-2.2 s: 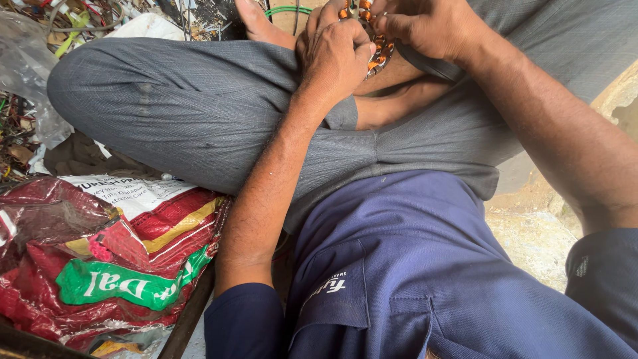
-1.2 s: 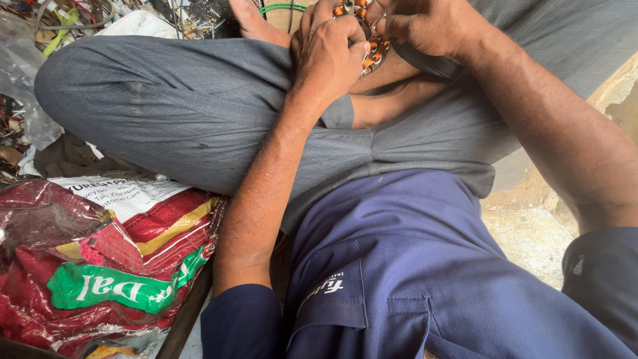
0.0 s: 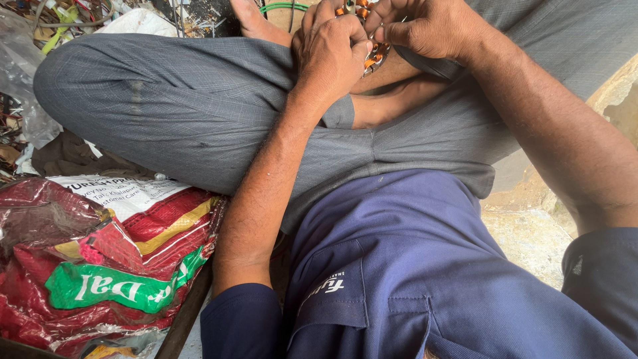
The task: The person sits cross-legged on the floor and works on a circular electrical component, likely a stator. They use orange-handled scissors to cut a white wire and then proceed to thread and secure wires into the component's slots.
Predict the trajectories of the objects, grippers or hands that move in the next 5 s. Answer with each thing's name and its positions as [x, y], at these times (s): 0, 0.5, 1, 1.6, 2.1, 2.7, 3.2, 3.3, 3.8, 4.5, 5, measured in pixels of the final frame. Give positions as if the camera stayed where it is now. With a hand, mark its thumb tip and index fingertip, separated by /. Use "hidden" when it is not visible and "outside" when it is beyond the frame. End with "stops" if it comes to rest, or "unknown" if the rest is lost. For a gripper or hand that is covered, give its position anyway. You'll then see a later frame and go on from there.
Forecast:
copper-wound circular stator: [357, 35] [355, 36] [356, 36] [357, 37] [354, 36] [344, 39] [343, 27] stops
left hand: [372, 46]/[356, 51] [365, 50]/[353, 52] [354, 42]/[352, 41] [367, 51]/[358, 49] [359, 49]/[353, 49] [355, 59]/[351, 59] [351, 59]/[346, 58] [353, 58]/[348, 56] [354, 62]/[346, 49] [357, 56]/[345, 46] [348, 58]/[344, 56]
right hand: [377, 36]/[371, 30] [374, 44]/[370, 38] [376, 49]/[367, 40] [377, 44]/[374, 39] [371, 45]/[371, 40] [375, 49]/[376, 43] [379, 53]/[371, 30] [376, 52]/[360, 32] [376, 54]/[352, 47] [373, 61]/[350, 47] [358, 38]/[370, 41]

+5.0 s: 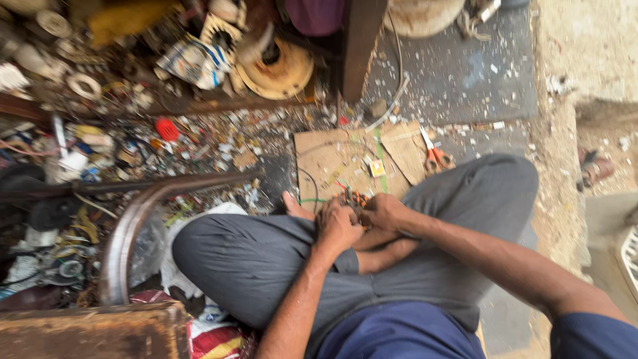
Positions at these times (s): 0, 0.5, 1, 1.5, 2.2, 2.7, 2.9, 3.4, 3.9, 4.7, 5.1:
copper-wound circular stator: [351, 208] [344, 197] [347, 200] [348, 202] [355, 208] stops
left hand: [356, 224]/[353, 223] [355, 213]/[348, 208] [356, 213]/[350, 207] [355, 217]/[354, 206] [358, 218]/[354, 207] [350, 215]/[349, 211] [351, 213]/[348, 210] [359, 203]/[350, 190] [356, 201]/[351, 192] [359, 202]/[351, 193] [359, 202]/[349, 186]
right hand: [361, 213]/[370, 215] [359, 206]/[361, 202] [365, 212]/[357, 205] [376, 214]/[365, 205] [372, 219]/[374, 214] [390, 198]/[388, 191] [381, 202]/[379, 193] [383, 196]/[379, 190] [382, 207]/[372, 199] [376, 203]/[378, 198] [375, 211]/[371, 200]

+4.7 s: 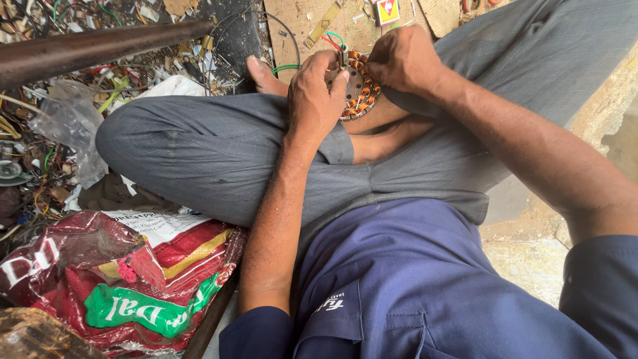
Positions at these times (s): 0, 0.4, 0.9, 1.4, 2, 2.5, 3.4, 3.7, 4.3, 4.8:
left hand: [345, 71]/[334, 58] [346, 72]/[331, 46] [341, 66]/[324, 40] [347, 108]/[347, 101] [345, 92]/[340, 89] [327, 84]/[323, 78] [355, 115]/[350, 112] stops
right hand: [371, 70]/[374, 61] [368, 82]/[364, 66] [416, 14]/[419, 15] [427, 9]/[428, 11] [367, 105]/[361, 99] [341, 125]/[337, 111] [366, 105]/[367, 104] [367, 96]/[371, 88] [362, 97]/[367, 87] [364, 98]/[366, 89]

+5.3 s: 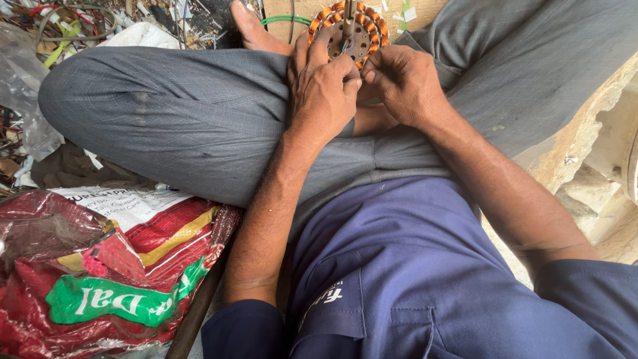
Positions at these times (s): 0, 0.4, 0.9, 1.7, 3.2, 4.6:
right hand: [368, 76]/[370, 74] [369, 77]/[370, 74] [371, 64]/[372, 60] [368, 65]/[370, 62] [369, 61]/[374, 61] [367, 61]/[373, 55]

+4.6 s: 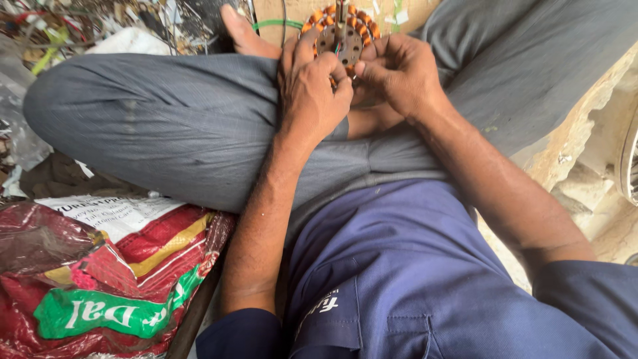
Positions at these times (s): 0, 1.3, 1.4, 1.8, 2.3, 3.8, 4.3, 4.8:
copper-wound circular stator: [341, 44] [340, 43] [343, 46] [341, 46] [340, 47] [348, 38] [356, 29] [365, 33]
left hand: [344, 77]/[336, 80] [348, 82]/[340, 79] [349, 84]/[340, 78] [341, 83]/[337, 82] [345, 81]/[339, 84] [350, 71]/[346, 63] stops
right hand: [357, 64]/[363, 57] [357, 82]/[361, 74] [358, 81]/[362, 73] [357, 83]/[361, 74] [357, 84]/[361, 77] [358, 81]/[361, 65] [359, 69]/[367, 65] [365, 72]/[370, 64]

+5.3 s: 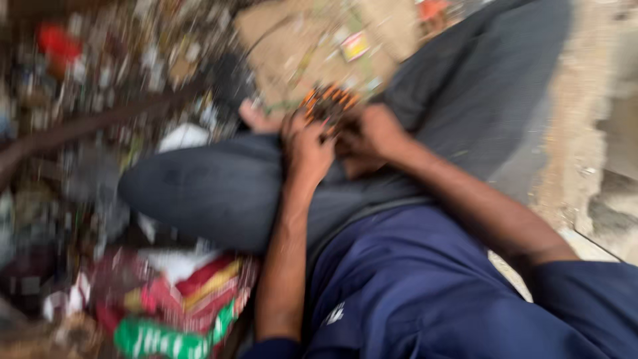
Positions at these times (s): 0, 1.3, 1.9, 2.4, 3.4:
copper-wound circular stator: [330, 112] [313, 110] [309, 116] stops
left hand: [329, 136]/[325, 127] [316, 135]/[312, 129] [293, 128]/[291, 124] [270, 119]/[262, 109] [247, 120]/[241, 116]
right hand: [340, 135]/[338, 126] [325, 127]/[325, 123] [342, 87]/[344, 86] [355, 75]/[356, 71] [285, 78]/[294, 91]

